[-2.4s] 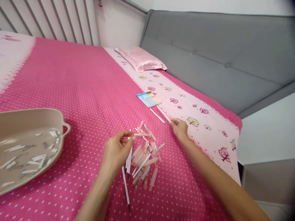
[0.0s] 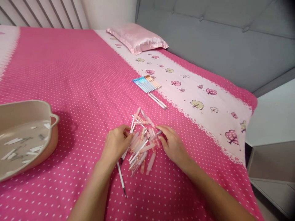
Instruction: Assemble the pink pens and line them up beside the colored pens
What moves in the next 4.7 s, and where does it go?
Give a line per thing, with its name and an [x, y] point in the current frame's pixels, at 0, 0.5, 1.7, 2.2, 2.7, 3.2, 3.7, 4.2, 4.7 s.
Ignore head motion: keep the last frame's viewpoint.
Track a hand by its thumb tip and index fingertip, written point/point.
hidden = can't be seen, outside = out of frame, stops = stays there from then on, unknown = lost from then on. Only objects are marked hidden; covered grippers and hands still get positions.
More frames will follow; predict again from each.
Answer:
translucent pink pen grip section: hidden hidden [120, 126] [124, 136] [128, 137] [145, 144] [138, 128] [134, 126] [145, 134]
white pen refill: hidden hidden hidden hidden hidden [153, 146] [188, 132] [185, 128] [186, 129]
left hand: [131, 133]/[132, 132] [128, 136]/[130, 137] [117, 129]/[118, 129] [126, 140]/[121, 145] [133, 142]/[127, 147] [157, 146]/[156, 150] [141, 132]/[144, 139] [139, 129]/[137, 126] [149, 135]/[151, 134]
right hand: [162, 135]/[156, 126] [163, 134]/[156, 131] [160, 135]/[158, 129] [160, 135]/[158, 129] [162, 134]/[161, 124] [158, 144]/[151, 136] [176, 131]/[169, 126] stops

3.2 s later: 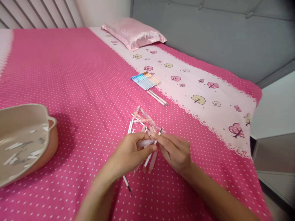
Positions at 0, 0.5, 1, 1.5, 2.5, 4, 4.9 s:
translucent pink pen grip section: [146, 143] [138, 128] [133, 126] [145, 133] [156, 142] stops
white pen refill: [154, 145] [189, 129] [186, 125] [187, 127] [183, 123] [173, 128] [159, 135]
left hand: [157, 145]/[157, 149] [141, 131]/[144, 138] [139, 128]/[136, 125] [148, 134]/[151, 133] [155, 148]/[159, 143] [157, 148]/[163, 142] [158, 150]/[164, 133]
right hand: [158, 142]/[151, 135] [177, 129]/[169, 124] [178, 127]/[170, 124] [176, 128]/[170, 123] [178, 128]/[203, 105] [169, 131]/[186, 107] [165, 136]/[162, 118]

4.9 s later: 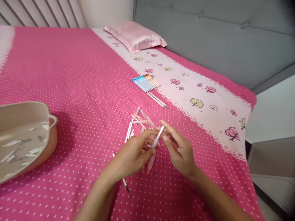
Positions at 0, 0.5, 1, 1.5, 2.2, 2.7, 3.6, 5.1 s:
translucent pink pen grip section: [155, 143] [126, 119] [118, 118] [120, 118] [123, 119] stops
white pen refill: [159, 136] [124, 110] [113, 110] [116, 110] [119, 110] stops
translucent pink pen barrel: [148, 147] [148, 147] [148, 149] [151, 140] [159, 132] [161, 128] [162, 124] [163, 137]
left hand: [157, 151]/[164, 134] [133, 125]/[126, 112] [125, 122]/[116, 111] [127, 123]/[118, 111] [129, 124]/[123, 111] stops
right hand: [164, 137]/[162, 120] [157, 140]/[151, 134] [154, 151]/[145, 151] [153, 144]/[151, 137] [162, 135]/[161, 132] [165, 129]/[164, 124] [165, 128]/[162, 128] [158, 139]/[159, 129]

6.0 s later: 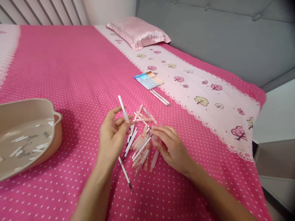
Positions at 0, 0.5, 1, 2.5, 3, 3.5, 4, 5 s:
translucent pink pen grip section: [126, 116] [126, 116] [126, 117] [127, 117] [138, 121] [146, 124] [154, 135] [159, 141]
white pen refill: [123, 107] [123, 107] [123, 107] [124, 108] [136, 111] [145, 113] [158, 126] [165, 133]
pink printed pen barrel: hidden hidden hidden [140, 136] [157, 124] [156, 126] [179, 117] [177, 119]
left hand: [131, 122]/[126, 109] [132, 122]/[126, 109] [131, 122]/[126, 109] [133, 122]/[128, 109] [143, 126]/[139, 112] [151, 129]/[148, 115] [157, 140]/[162, 128] [158, 147]/[168, 135]
right hand: [155, 142]/[150, 131] [151, 149]/[139, 142] [147, 152]/[145, 148] [152, 136]/[150, 136] [165, 128]/[167, 130] [156, 138]/[153, 131] [175, 122]/[172, 121] [172, 125]/[167, 123]

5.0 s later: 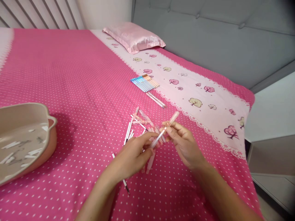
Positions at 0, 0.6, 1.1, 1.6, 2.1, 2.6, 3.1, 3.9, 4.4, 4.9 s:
left hand: [154, 149]/[164, 137] [155, 146]/[165, 139] [156, 145]/[163, 147] [156, 147]/[163, 144] [156, 150]/[162, 143] [155, 147]/[160, 145] [156, 149]/[163, 144] [156, 147]/[161, 149] stops
right hand: [166, 127]/[162, 125] [164, 129]/[160, 127] [162, 132]/[159, 127] [161, 132]/[159, 130] [161, 133]/[161, 131] [164, 131]/[161, 119] [162, 132]/[163, 123] [163, 133]/[160, 120] [163, 132]/[161, 121] [163, 133]/[161, 118]

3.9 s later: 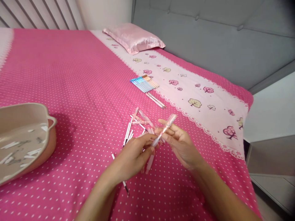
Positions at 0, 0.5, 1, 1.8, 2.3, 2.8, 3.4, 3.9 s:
left hand: [155, 147]/[160, 149] [157, 148]/[162, 148] [157, 146]/[161, 148] [156, 145]/[161, 147] [157, 150]/[162, 146] [155, 146]/[161, 148] [157, 147]/[162, 148] [159, 146]/[164, 144]

